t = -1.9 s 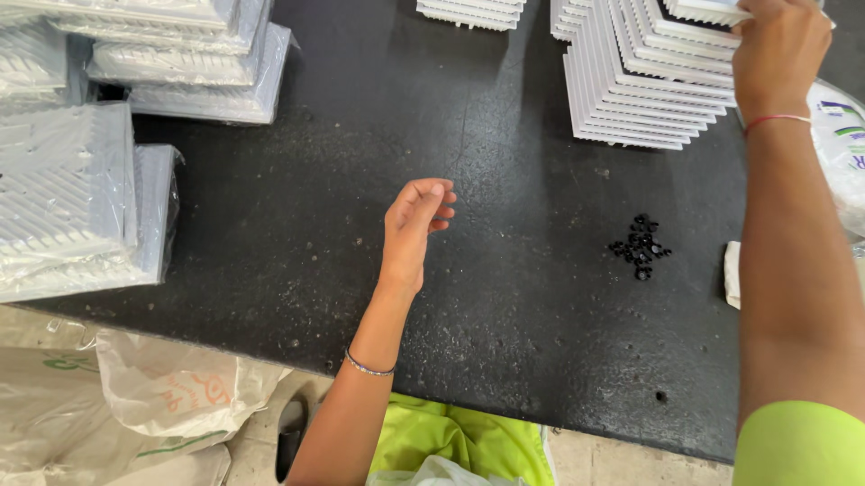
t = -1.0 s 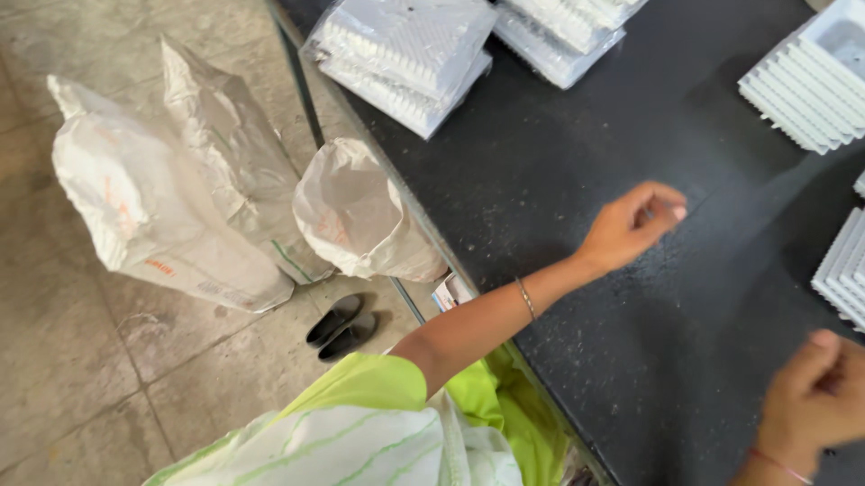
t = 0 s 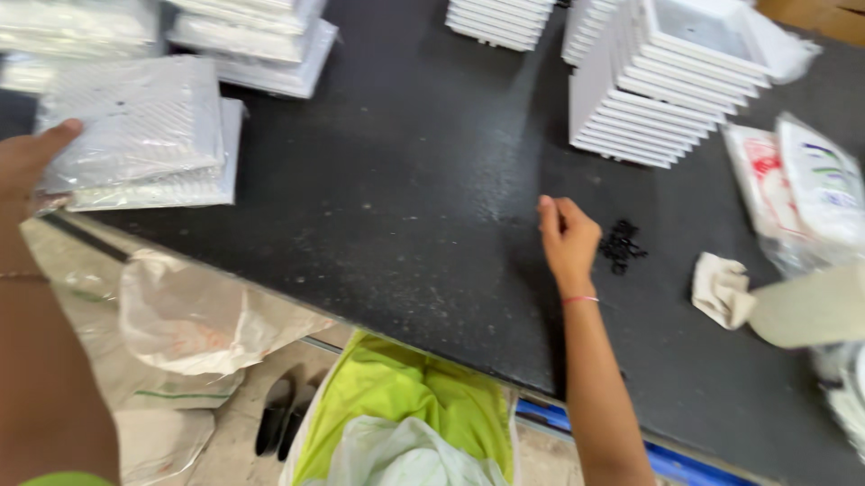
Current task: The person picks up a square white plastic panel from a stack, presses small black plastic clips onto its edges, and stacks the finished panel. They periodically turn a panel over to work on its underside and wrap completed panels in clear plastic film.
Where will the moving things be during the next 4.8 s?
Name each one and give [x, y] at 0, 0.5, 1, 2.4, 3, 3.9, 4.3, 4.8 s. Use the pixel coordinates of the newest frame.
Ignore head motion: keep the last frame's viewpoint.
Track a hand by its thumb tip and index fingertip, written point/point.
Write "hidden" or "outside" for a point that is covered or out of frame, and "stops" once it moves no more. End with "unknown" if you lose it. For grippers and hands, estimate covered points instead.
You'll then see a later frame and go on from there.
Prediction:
white ribbed square panel: [131, 119] [186, 116] [258, 122] [511, 174] [482, 204] [470, 198] [432, 198] [417, 196]
clear plastic bag: [131, 121] [186, 118] [260, 127] [504, 178] [480, 211] [476, 208] [438, 202] [429, 196]
left hand: [97, 109]/[98, 139] [148, 100]/[105, 124] [221, 104]/[188, 97] [427, 181]/[420, 176] [454, 228]/[447, 194] [467, 204]/[448, 161] [444, 168]/[444, 145] [421, 162]/[431, 138]
right hand: [546, 199]/[544, 210] [545, 199]/[546, 214] [509, 208]/[507, 213] [566, 203]/[555, 171] [539, 209]/[523, 188] [535, 187]/[514, 166] [462, 182]/[459, 156] [454, 166]/[448, 139]

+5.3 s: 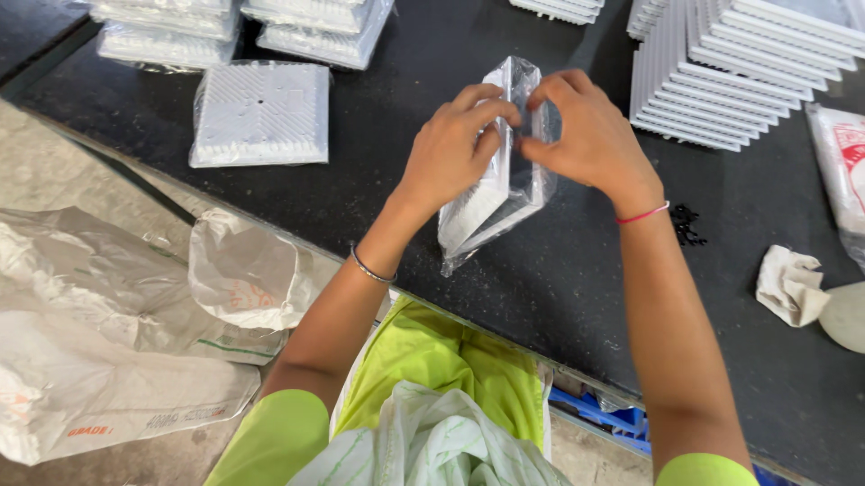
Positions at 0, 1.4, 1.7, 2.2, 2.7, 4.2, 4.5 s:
white ribbed square panel: [480, 175] [461, 179] [459, 176] [465, 182] [479, 181] [565, 177] [569, 176]
white ribbed square panel: [531, 162] [504, 244] [500, 240] [503, 236] [521, 224] hidden hidden
clear plastic bag: [496, 169] [469, 194] [471, 193] [482, 195] [494, 187] [416, 166] [419, 163]
left hand: [496, 131]/[513, 119] [527, 203]/[525, 201] [512, 214]/[514, 201] [521, 196]/[520, 192] [564, 167]/[561, 159] [311, 122]/[311, 120] [424, 185]/[381, 104]
right hand: [527, 148]/[536, 109] [555, 189]/[556, 166] [581, 166]/[584, 163] [596, 166]/[605, 162] [571, 195]/[562, 195] [628, 184]/[623, 186] [634, 186]/[628, 189]

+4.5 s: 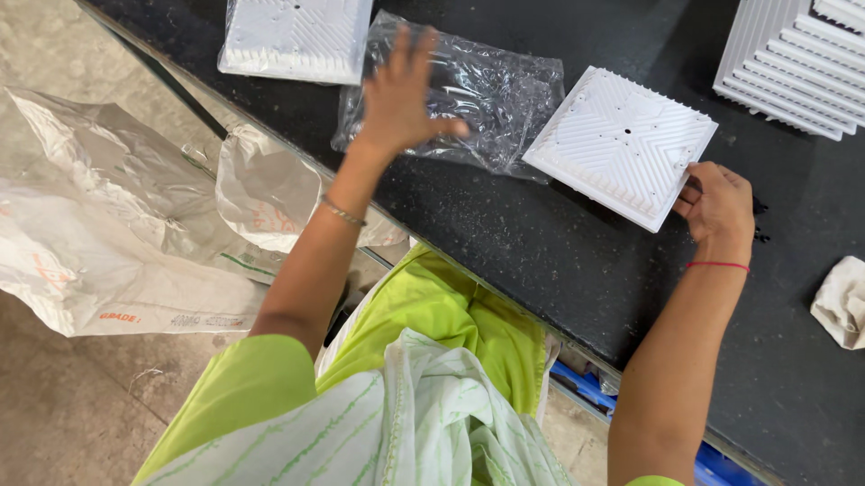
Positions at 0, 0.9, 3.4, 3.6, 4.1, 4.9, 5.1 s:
clear plastic bag: [457, 103] [328, 126] [279, 185] [271, 181] hidden hidden hidden
left hand: [459, 128]/[425, 26] [282, 122]/[294, 104] [231, 171]/[210, 160] [165, 116]/[135, 112] [570, 40]/[576, 12] [552, 83]/[564, 75] [549, 86]/[566, 77]
right hand: [695, 164]/[687, 166] [699, 165]/[697, 165] [700, 149]/[692, 154] [708, 173]/[701, 170] [713, 177]/[713, 167] [695, 153]/[688, 142] [696, 146]/[687, 138]

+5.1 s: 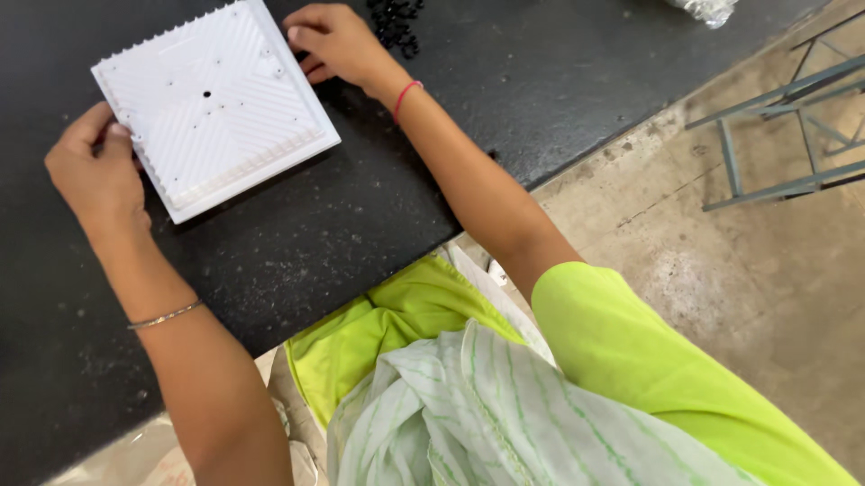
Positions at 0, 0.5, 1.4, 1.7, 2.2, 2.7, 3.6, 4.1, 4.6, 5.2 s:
white ribbed square panel: [214, 105] [217, 102] [240, 85] [236, 87] [227, 92] [226, 88] [226, 88] [226, 88] [226, 88] [236, 85]
left hand: [123, 123]/[120, 98] [133, 120]/[120, 102] [161, 116]/[157, 109] [162, 120]/[157, 112] [150, 127]/[137, 108] outside [59, 72]/[37, 63] [85, 92]/[77, 84] [125, 105]/[111, 91] [162, 109]/[122, 77]
right hand: [274, 19]/[263, 17] [295, 45]/[279, 37] [320, 32]/[302, 25] [318, 34]/[300, 28] outside outside outside outside stops

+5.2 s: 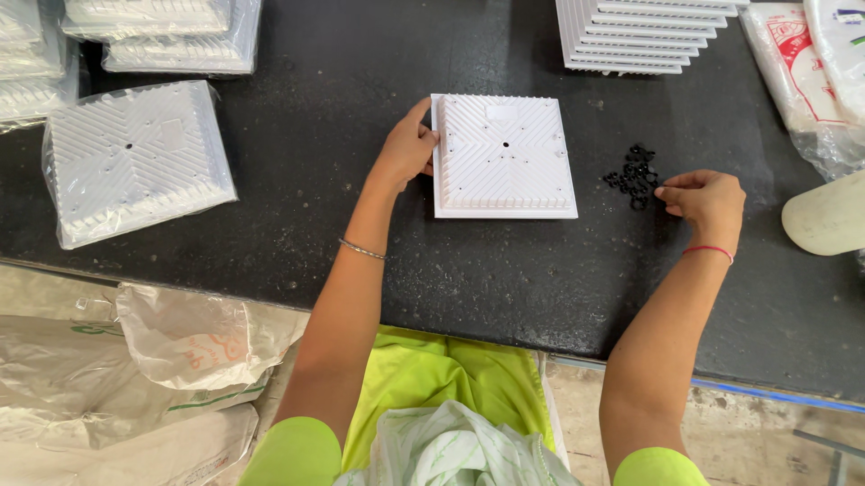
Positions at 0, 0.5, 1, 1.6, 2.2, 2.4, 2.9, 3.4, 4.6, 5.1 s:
small black plastic clip: [657, 192] [657, 193] [659, 190] [587, 133] [505, 148] stops
left hand: [438, 132]/[431, 100] [433, 147]/[419, 108] [431, 116]/[427, 90] [430, 116]/[427, 91] [436, 123]/[426, 96] [436, 123]/[426, 97] [434, 126]/[425, 98] [432, 123]/[423, 94] [432, 127]/[421, 95] [419, 122]/[404, 88]
right hand: [663, 193]/[671, 184] [665, 195]/[673, 184] [665, 194]/[674, 185] [594, 144]/[596, 126] [513, 154]/[507, 140] [513, 155]/[507, 140] [512, 156]/[507, 143] [511, 155]/[505, 143] [510, 152]/[517, 119] [507, 156]/[513, 113]

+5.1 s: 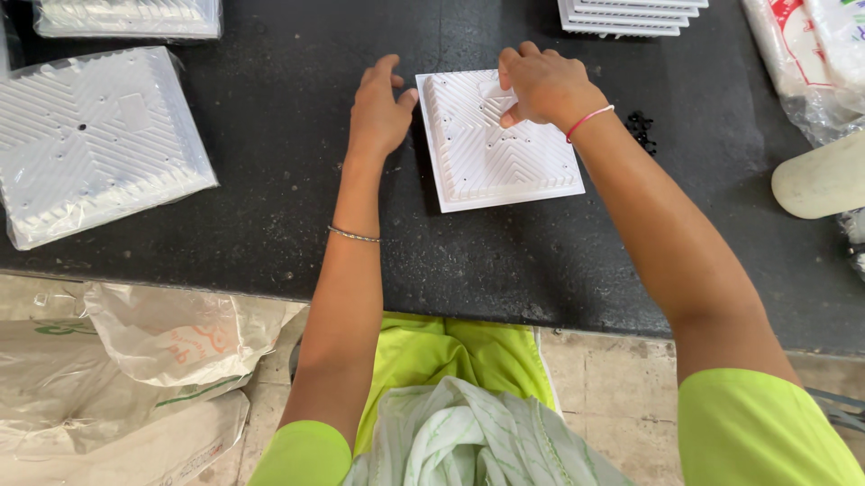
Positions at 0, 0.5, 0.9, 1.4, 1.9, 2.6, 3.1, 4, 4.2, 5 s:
white ribbed square panel: [500, 138] [505, 134] [520, 129] [543, 75] [526, 51] [523, 78] [508, 83] [508, 83] [505, 87] [474, 59]
small black plastic clip: [503, 124] [507, 124] [523, 121] [546, 70] [534, 77] [515, 88] [504, 92] [501, 92] [498, 95] [471, 67]
left hand: [411, 94]/[393, 56] [435, 98]/[428, 125] [430, 95]/[435, 98] [481, 101]/[441, 40] [387, 24]/outside [346, 15]/outside [338, 16]/outside [340, 15]/outside [334, 16]/outside [394, 38]/[420, 34]
right hand: [504, 128]/[510, 83] [591, 95]/[584, 112] [606, 107]/[587, 132] [607, 107]/[605, 90] [615, 87]/[638, 61] [604, 100]/[605, 86] [594, 108]/[589, 94] [592, 106]/[584, 100] [592, 99]/[579, 109] [629, 83]/[636, 63]

